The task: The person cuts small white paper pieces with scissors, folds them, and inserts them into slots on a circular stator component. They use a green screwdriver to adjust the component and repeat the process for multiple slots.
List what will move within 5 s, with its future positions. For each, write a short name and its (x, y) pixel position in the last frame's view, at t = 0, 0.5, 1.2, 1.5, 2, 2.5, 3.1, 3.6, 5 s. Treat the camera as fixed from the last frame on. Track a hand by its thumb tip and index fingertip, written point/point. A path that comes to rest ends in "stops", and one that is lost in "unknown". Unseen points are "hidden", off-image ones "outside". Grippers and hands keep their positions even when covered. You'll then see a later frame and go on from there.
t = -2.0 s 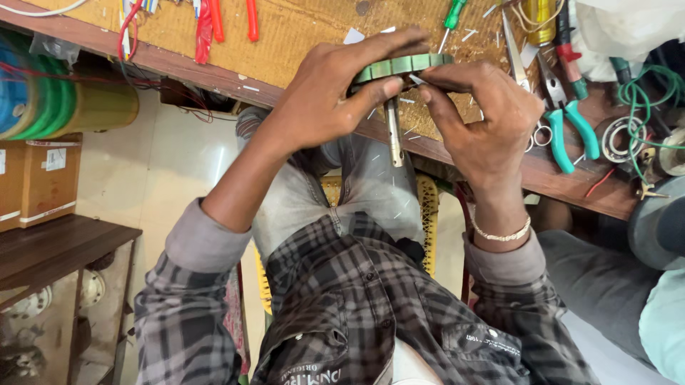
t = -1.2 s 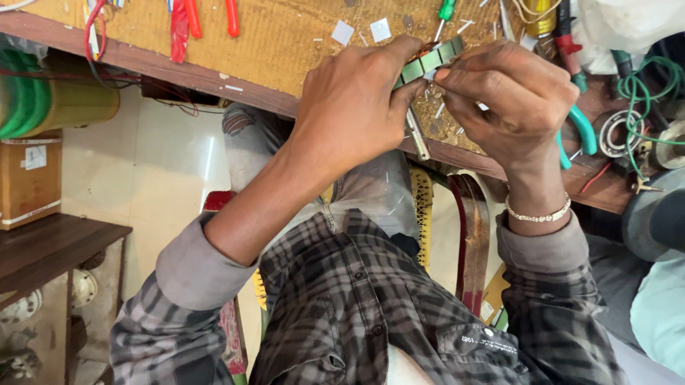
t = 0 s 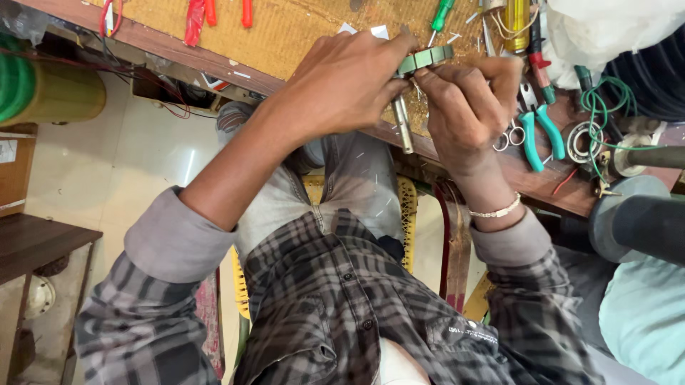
green circular stator with copper coils and shaft: (412, 64) (408, 95) (413, 83) (418, 87) (418, 77) (424, 76) (422, 76) (422, 77) (431, 86)
left hand: (399, 90)/(405, 38) (401, 131)/(413, 72) (417, 117)/(407, 76) (420, 121)/(416, 79) (384, 114)/(401, 67) (418, 113)/(415, 70) (431, 118)/(416, 71) (424, 105)/(414, 72) (419, 114)/(417, 94)
right hand: (421, 73)/(427, 77) (403, 116)/(424, 63) (412, 107)/(429, 74) (425, 109)/(434, 79) (434, 96)/(441, 62) (422, 114)/(449, 78) (417, 102)/(439, 72) (425, 99)/(441, 73) (448, 118)/(433, 114)

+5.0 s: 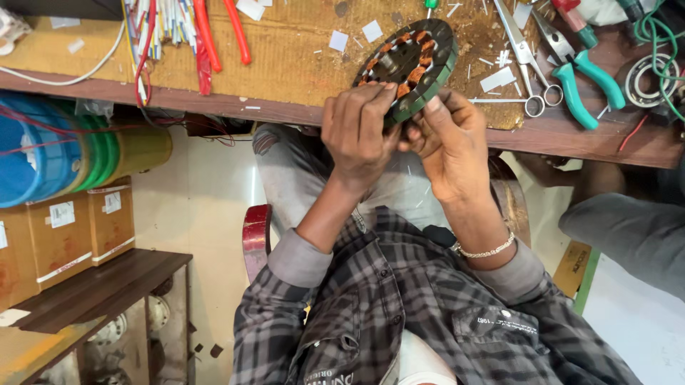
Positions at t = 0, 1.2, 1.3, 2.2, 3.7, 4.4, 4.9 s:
green circular stator with copper coils and shaft: (408, 71) (372, 49) (369, 52) (371, 77) (351, 86) (370, 99) (384, 109)
small white paper piece: hidden (455, 89) (448, 96) (399, 111) (368, 129) (390, 84) (402, 97)
left hand: (404, 102)/(390, 84) (322, 60)/(312, 26) (348, 71)/(306, 33) (343, 94)/(369, 52) (337, 100)/(345, 66) (365, 112)/(367, 83) (372, 113)/(369, 96)
right hand: (434, 98)/(421, 98) (467, 106)/(468, 87) (456, 102)/(457, 96) (392, 98)/(403, 92) (369, 120)/(384, 114) (429, 52)/(425, 24) (404, 123)/(384, 76)

